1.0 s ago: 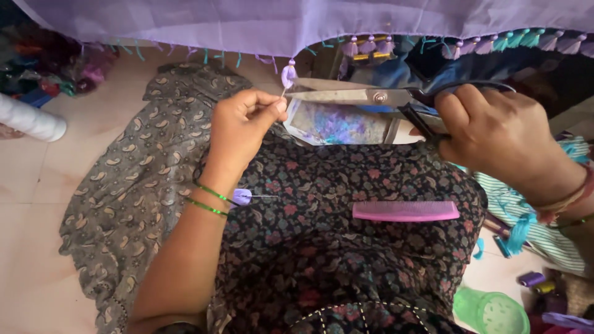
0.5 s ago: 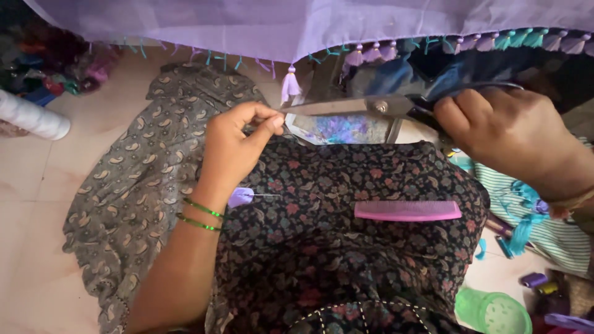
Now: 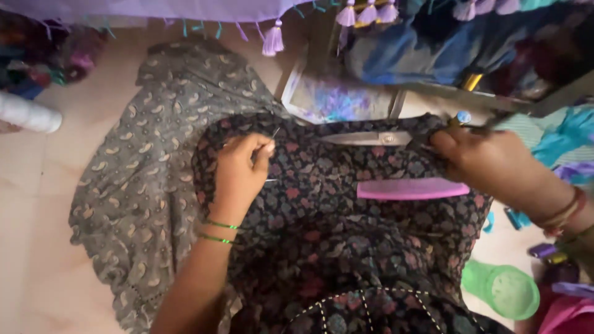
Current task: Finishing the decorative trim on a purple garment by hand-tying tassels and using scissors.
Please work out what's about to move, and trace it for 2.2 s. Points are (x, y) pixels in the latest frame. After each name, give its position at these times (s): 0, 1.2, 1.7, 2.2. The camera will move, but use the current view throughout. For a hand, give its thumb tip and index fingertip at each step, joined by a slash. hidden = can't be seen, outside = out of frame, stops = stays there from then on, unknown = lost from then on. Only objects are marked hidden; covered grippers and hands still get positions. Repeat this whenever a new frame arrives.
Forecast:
black-handled scissors: (401, 139) (411, 207) (411, 207) (392, 216)
left hand: (269, 149)/(266, 148) (384, 185)/(381, 183) (361, 163)/(358, 163) (243, 58)/(238, 30)
right hand: (448, 164)/(444, 145) (570, 284)/(582, 287) (504, 218)/(506, 214) (421, 211)/(392, 202)

